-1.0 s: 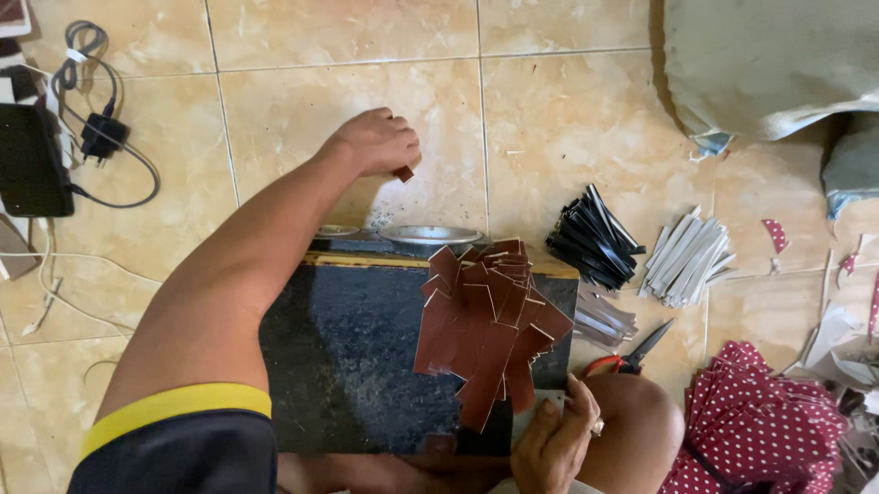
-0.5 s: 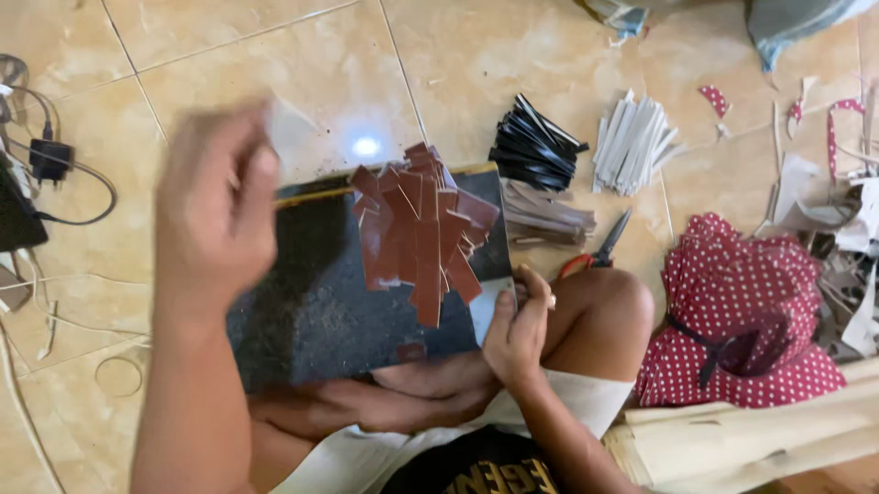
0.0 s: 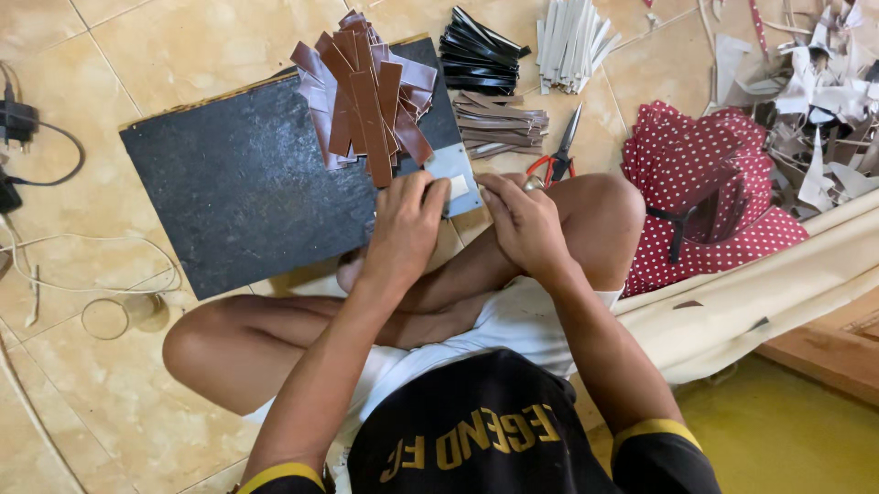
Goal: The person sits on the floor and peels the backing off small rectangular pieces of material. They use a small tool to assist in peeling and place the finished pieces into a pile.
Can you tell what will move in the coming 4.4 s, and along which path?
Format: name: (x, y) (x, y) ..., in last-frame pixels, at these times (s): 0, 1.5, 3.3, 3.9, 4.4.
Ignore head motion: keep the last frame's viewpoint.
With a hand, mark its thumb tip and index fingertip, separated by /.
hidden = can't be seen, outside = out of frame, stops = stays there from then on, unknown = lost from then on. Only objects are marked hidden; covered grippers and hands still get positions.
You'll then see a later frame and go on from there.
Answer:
brown strip with pale backing: (457, 187) (460, 187) (397, 214) (440, 192) (444, 187)
left hand: (437, 210)/(445, 185) (461, 200)/(461, 185) (410, 223)/(419, 208) (432, 207)/(437, 185) (433, 212)/(441, 187)
right hand: (487, 196)/(480, 180) (469, 169)/(472, 181) (599, 148)/(594, 139) (557, 226)/(554, 210) (551, 196)/(548, 185)

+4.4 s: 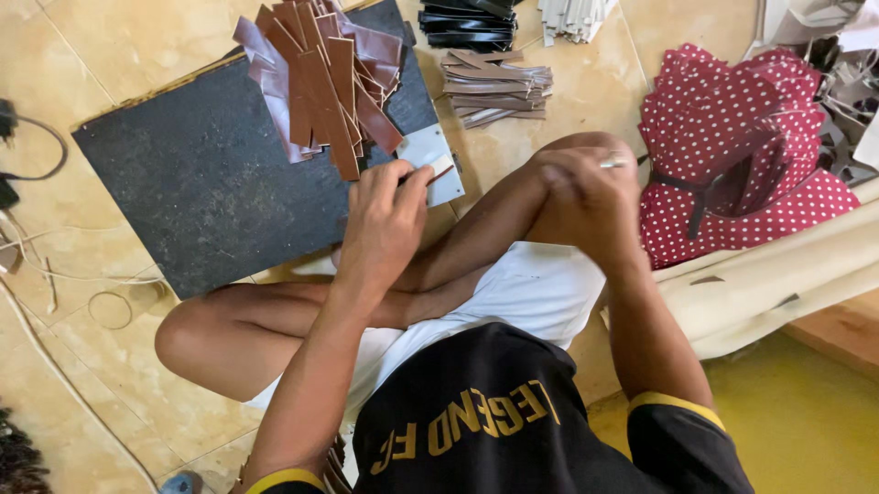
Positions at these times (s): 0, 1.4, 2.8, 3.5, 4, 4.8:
brown strip with pale backing: (431, 170) (416, 168) (459, 148) (467, 139) (604, 71) (610, 42)
left hand: (421, 198)/(428, 171) (412, 193)/(422, 169) (449, 172)/(450, 157) (459, 177)/(462, 160) (360, 134)/(337, 97) (321, 105)/(279, 59)
right hand: (556, 175)/(554, 163) (478, 184)/(444, 162) (462, 123)/(465, 139) (474, 107)/(476, 123) (642, 63)/(638, 70) (592, 116)/(596, 103)

